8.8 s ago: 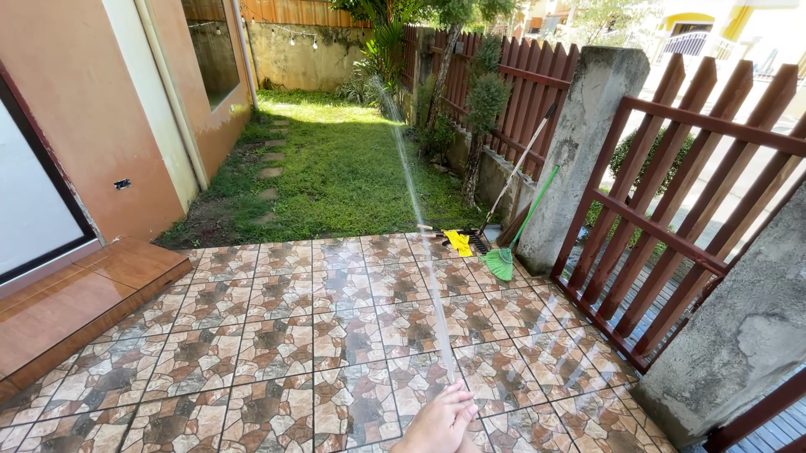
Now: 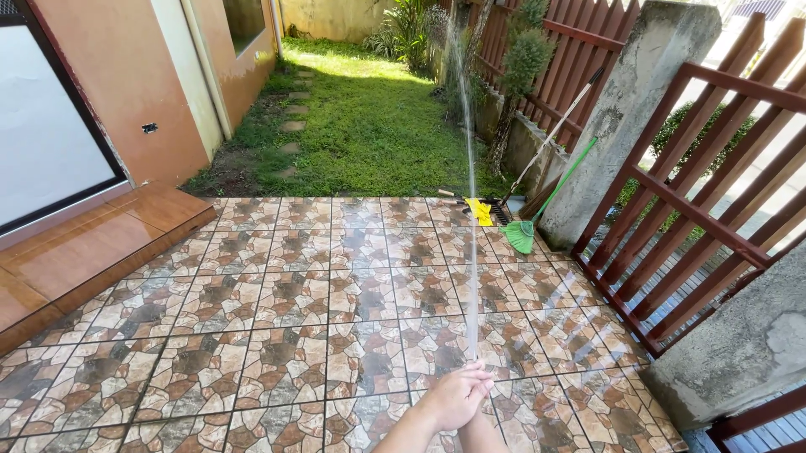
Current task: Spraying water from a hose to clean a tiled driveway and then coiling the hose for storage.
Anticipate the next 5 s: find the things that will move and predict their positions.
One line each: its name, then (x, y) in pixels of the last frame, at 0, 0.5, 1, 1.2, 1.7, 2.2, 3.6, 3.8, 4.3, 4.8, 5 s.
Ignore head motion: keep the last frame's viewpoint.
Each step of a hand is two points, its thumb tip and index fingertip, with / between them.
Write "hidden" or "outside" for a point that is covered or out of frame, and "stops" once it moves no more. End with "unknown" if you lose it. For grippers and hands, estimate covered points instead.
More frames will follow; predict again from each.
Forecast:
left hand: (490, 381)/(494, 389) (485, 383)/(488, 399) (459, 370)/(463, 389) (458, 368)/(463, 376) (468, 388)/(475, 402) outside outside outside outside outside outside

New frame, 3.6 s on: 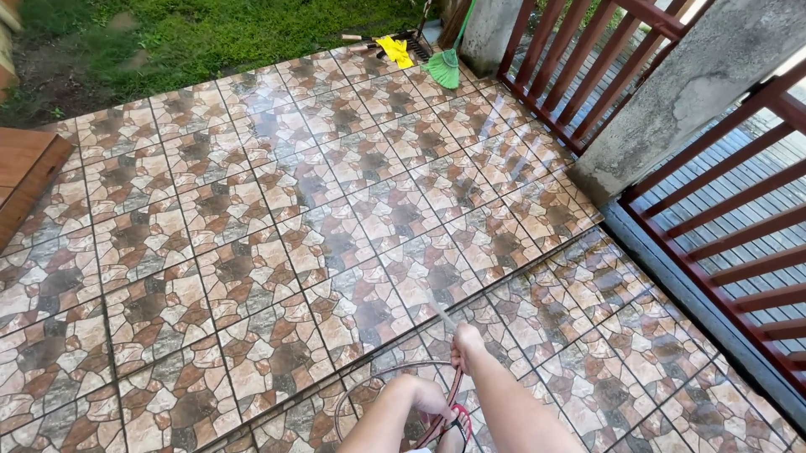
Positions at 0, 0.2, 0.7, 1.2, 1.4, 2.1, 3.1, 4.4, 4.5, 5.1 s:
pinkish-brown garden hose: (455, 384) (449, 385) (462, 391) (572, 421) (613, 426) (722, 364) outside outside outside outside
left hand: (455, 420)/(440, 422) (454, 415)/(438, 423) (459, 410)/(434, 429) (588, 430)/(554, 421) (636, 437)/(607, 422) (763, 342)/(735, 335) outside outside outside outside
right hand: (463, 324)/(458, 338) (458, 323)/(451, 336) (502, 345)/(491, 349) (603, 422)/(605, 416) (643, 417)/(634, 420) (723, 370)/(718, 364) (792, 317)/(791, 322) (783, 261)/(780, 268) (789, 260)/(785, 267) outside

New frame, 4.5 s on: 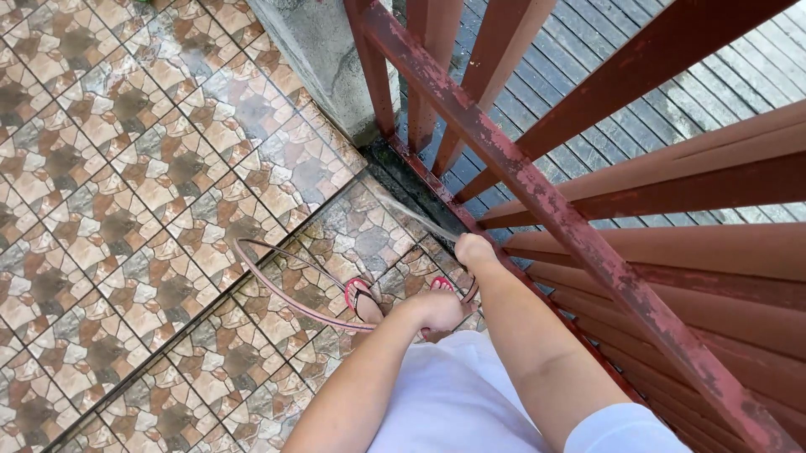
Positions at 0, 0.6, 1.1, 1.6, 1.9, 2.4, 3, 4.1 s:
pinkish-brown garden hose: (470, 293) (482, 292) (486, 291) (491, 292) (493, 289) (483, 307) outside outside
left hand: (467, 320)/(467, 315) (486, 310)/(481, 318) (478, 307)/(486, 312) (474, 309)/(497, 308) (495, 308)/(478, 323) (498, 318)/(473, 296) outside outside
right hand: (461, 247)/(464, 251) (483, 277)/(481, 253) (489, 258)/(482, 248) (493, 267)/(491, 256) (496, 247)/(488, 243) (481, 263)/(480, 268) outside outside

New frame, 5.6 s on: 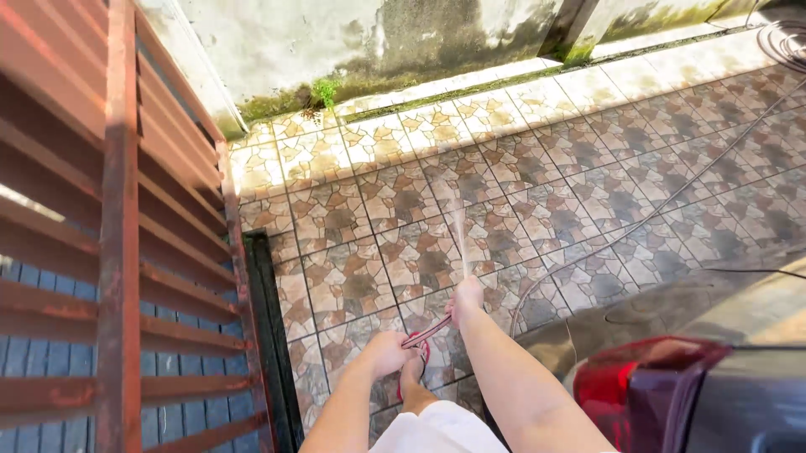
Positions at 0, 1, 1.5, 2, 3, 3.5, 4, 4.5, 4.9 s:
pinkish-brown garden hose: (428, 332) (459, 163) (472, 155) (477, 85) (541, 80) (563, 41) (530, 55) (467, 70) (466, 71)
left hand: (419, 352)/(408, 360) (429, 138)/(422, 144) (457, 110)/(447, 118) (465, 49)/(459, 54) (512, 56)/(504, 63) (551, 7)/(537, 1) (538, 19)/(527, 6) (478, 43)/(475, 38) (476, 38)/(477, 40)
right hand: (472, 281)/(463, 289) (493, 153)/(491, 159) (491, 182)/(493, 175) (501, 100)/(500, 103) (596, 78)/(585, 84) (616, 76)/(603, 75) (566, 101)/(573, 109) (505, 124)/(496, 116) (502, 124)/(495, 118)

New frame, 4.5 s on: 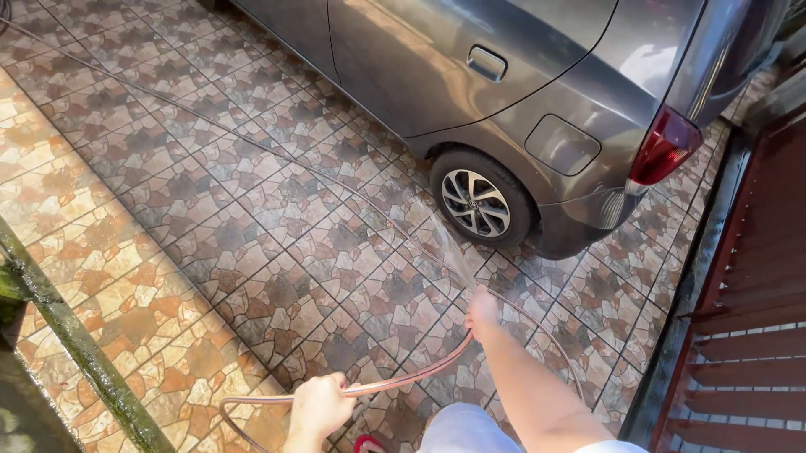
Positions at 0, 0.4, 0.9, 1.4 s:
pinkish-brown garden hose: (416, 376) (443, 370) (391, 352) (345, 250)
left hand: (356, 385)/(338, 398) (384, 384)/(370, 384) (378, 388)/(342, 404) (347, 271)/(335, 291)
right hand: (481, 287)/(477, 301) (505, 285)/(494, 298) (396, 266)/(401, 279) (318, 195)/(327, 208)

